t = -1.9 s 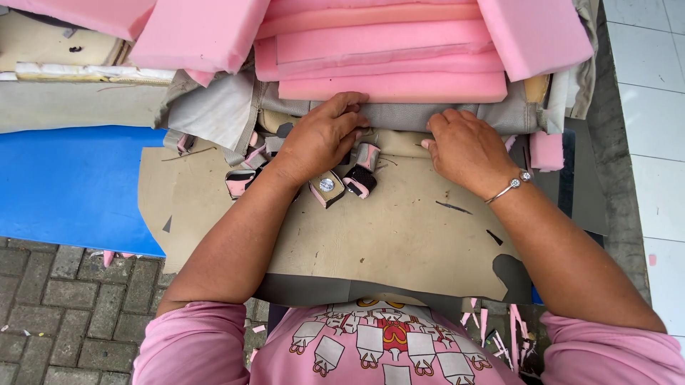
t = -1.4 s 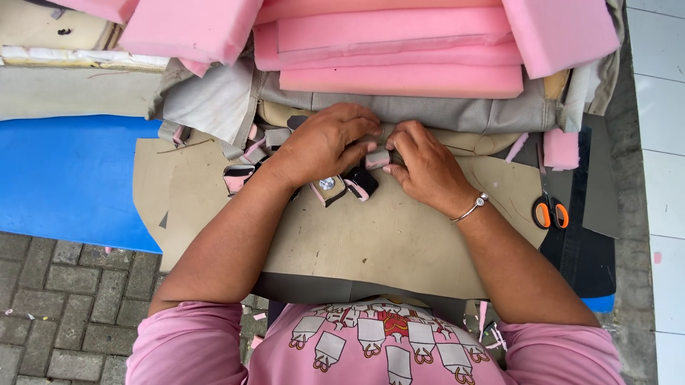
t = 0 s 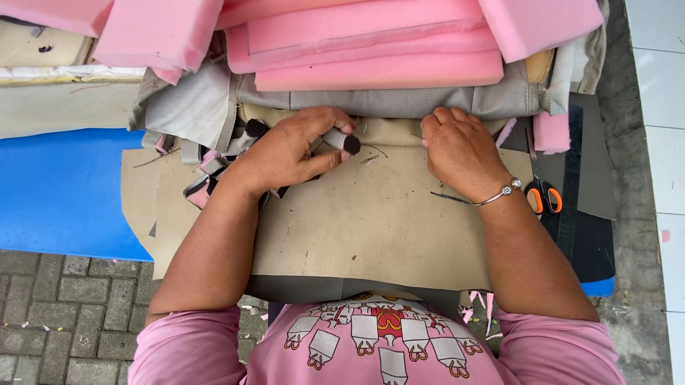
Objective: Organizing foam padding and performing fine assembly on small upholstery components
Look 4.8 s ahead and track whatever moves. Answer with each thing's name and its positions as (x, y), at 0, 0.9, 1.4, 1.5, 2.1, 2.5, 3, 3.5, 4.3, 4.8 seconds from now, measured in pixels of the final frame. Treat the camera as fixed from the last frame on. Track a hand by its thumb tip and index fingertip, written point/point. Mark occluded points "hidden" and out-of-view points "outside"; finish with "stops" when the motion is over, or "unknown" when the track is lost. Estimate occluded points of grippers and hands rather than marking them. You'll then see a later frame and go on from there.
grey padded fabric piece with silver button: (340, 140) (217, 131) (204, 142) (217, 139) (382, 112) (373, 115) (374, 109) (376, 115) (379, 122) (381, 122)
long needle with thread: hidden hidden hidden hidden (420, 105) (399, 116) (395, 116) (398, 122) (396, 121) (395, 128)
left hand: (352, 156)/(354, 130) (222, 133)/(215, 124) (213, 138)/(194, 128) (229, 143)/(205, 124) (377, 114)/(387, 90) (366, 129)/(378, 90) (369, 111)/(372, 84) (368, 104)/(379, 93) (368, 100)/(383, 105) (383, 122)/(377, 96)
right hand: (430, 144)/(433, 138) (413, 141)/(416, 139) (414, 138)/(415, 133) (411, 141)/(410, 131) (429, 112)/(414, 106) (412, 113)/(405, 106) (413, 126)/(405, 119) (416, 130)/(409, 126) (414, 130)/(405, 126) (408, 134)/(405, 131)

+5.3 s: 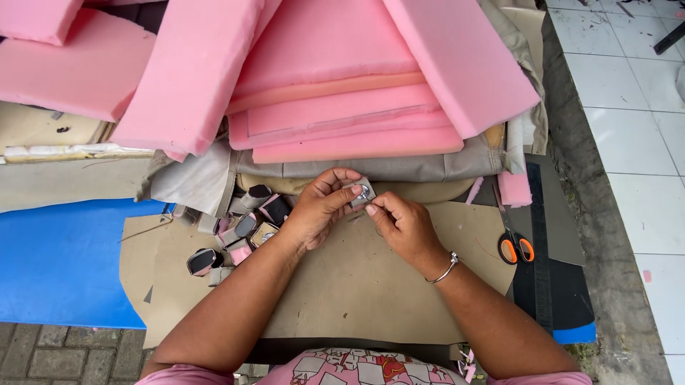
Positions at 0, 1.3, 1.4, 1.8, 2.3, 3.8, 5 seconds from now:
grey padded fabric piece with silver button: (361, 192) (367, 189) (373, 186) (361, 178) (359, 181) stops
long needle with thread: (367, 199) (368, 191) (372, 180) (363, 179) stops
left hand: (363, 187)/(360, 177) (373, 187)/(364, 173) (380, 184)/(370, 172) (364, 175)/(359, 162) (362, 178)/(358, 165) (365, 180)/(358, 168) (368, 182)/(360, 169)

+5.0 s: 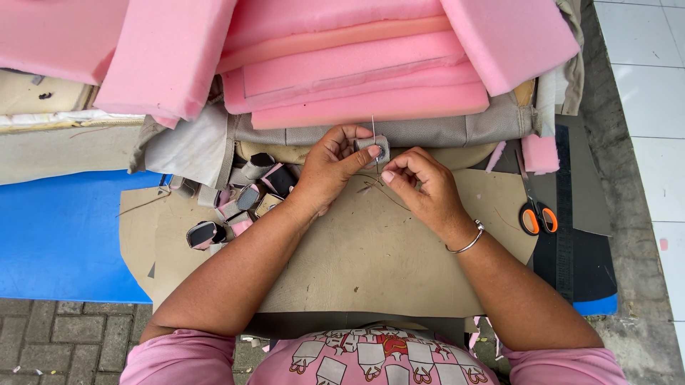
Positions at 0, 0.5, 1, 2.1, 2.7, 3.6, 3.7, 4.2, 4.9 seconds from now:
grey padded fabric piece with silver button: (374, 150) (367, 141) (362, 136) (369, 142) (385, 161) (397, 185) (398, 186) (399, 193) (386, 192)
long needle with thread: (376, 145) (367, 140) (363, 136) (366, 135) (395, 152) (418, 159) (424, 157) (469, 121) (447, 130)
left hand: (380, 148)/(370, 132) (372, 140)/(362, 125) (368, 134)/(358, 119) (361, 139)/(365, 125) (386, 161)/(383, 139) (403, 188)/(404, 174) (405, 188)/(406, 175) (408, 197)/(409, 182) (409, 193)/(406, 187)
right hand: (387, 173)/(388, 170) (399, 167)/(400, 172) (391, 177)/(394, 183) (377, 185)/(381, 189) (401, 164)/(400, 145) (418, 151)/(412, 156) (428, 146)/(423, 160) (459, 131)/(445, 141) (441, 140)/(430, 141)

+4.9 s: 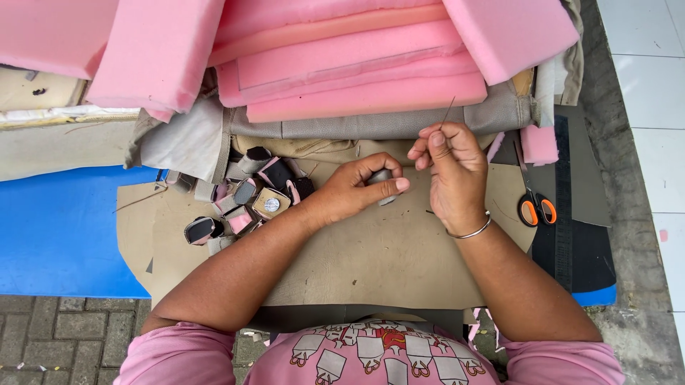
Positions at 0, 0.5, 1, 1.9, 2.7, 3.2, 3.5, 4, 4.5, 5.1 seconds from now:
grey padded fabric piece with silver button: (382, 184) (367, 164) (365, 165) (366, 161) (367, 161) (366, 150) (359, 128) (351, 119) (354, 125) (347, 126)
long needle with thread: (443, 121) (417, 145) (408, 143) (407, 135) (434, 87) (472, 90) (413, 112) (448, 97) (467, 94) (482, 93)
left hand: (405, 185)/(402, 179) (397, 164)/(389, 158) (394, 161)/(391, 150) (390, 160)/(386, 158) (389, 160)/(384, 161) (370, 158)/(377, 138) (352, 121)/(358, 110) (343, 114)/(348, 100) (347, 112)/(351, 113) (340, 102)/(344, 112)
right hand: (436, 131)/(426, 132) (416, 146)/(406, 147) (408, 149)/(398, 152) (408, 145)/(396, 145) (432, 99)/(418, 105) (473, 100)/(457, 107) (417, 138)/(405, 119) (450, 114)/(443, 107) (465, 109)/(465, 107) (480, 105)/(478, 104)

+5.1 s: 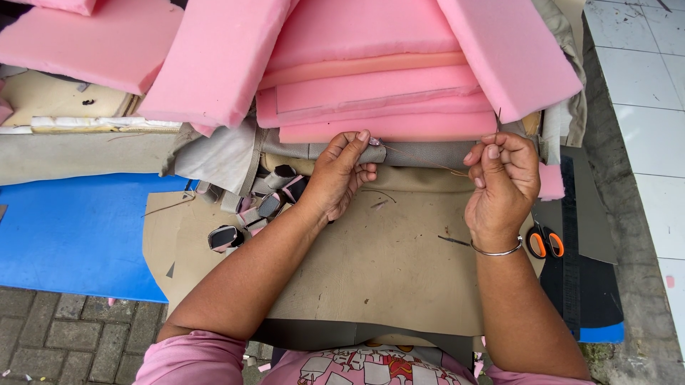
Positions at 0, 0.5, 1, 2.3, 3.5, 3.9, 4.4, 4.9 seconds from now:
grey padded fabric piece with silver button: (371, 152) (372, 151) (379, 155) (383, 149) (386, 149) (394, 157) (389, 158) (382, 152)
long needle with thread: (497, 130) (404, 153) (391, 161) (392, 167) (391, 168) (395, 169) (386, 154) (383, 157)
left hand: (368, 131)/(370, 140) (366, 131)/(368, 142) (375, 137)/(373, 147) (369, 137)/(378, 134) (370, 143)/(374, 142) (391, 157)/(385, 145) (391, 158)/(382, 145) (383, 151)/(374, 142)
right hand: (495, 141)/(494, 140) (426, 164)/(421, 156) (410, 172)/(403, 166) (405, 174)/(399, 174) (398, 179)/(393, 182) (400, 177)/(396, 178) (392, 179)/(392, 177) (403, 177)/(408, 173)

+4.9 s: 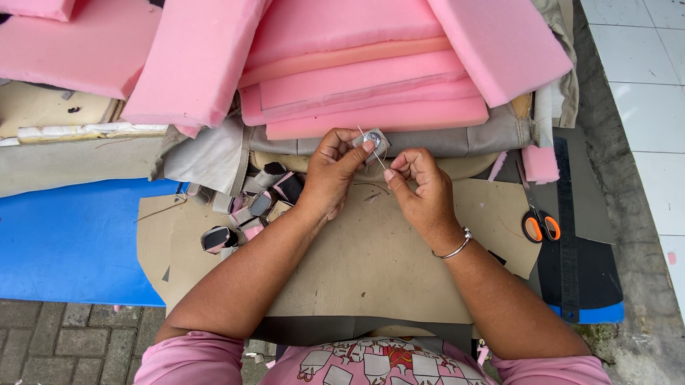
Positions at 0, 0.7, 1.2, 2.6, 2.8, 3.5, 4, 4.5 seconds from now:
grey padded fabric piece with silver button: (371, 144) (388, 180) (389, 182) (359, 153) (357, 155) (364, 159) (374, 176) (375, 161)
long needle with thread: (372, 149) (396, 162) (441, 136) (411, 145) (422, 141) (436, 149) (490, 106) (400, 159)
pink foam slab: (498, 41) (498, 41) (498, 41) (498, 41) (498, 41) (498, 41) (504, 57) (484, 58)
left hand: (372, 143)/(363, 134) (400, 182)/(396, 164) (396, 185)/(395, 168) (359, 141)/(365, 135) (359, 137)/(363, 135) (360, 138)/(372, 139) (377, 151)/(386, 160) (366, 147)/(387, 139)
right hand: (393, 168)/(398, 164) (392, 162)/(396, 156) (426, 140)/(421, 144) (409, 164)/(400, 166) (417, 157)/(406, 157) (432, 159)/(423, 160) (487, 123)/(475, 108) (416, 160)/(406, 157)

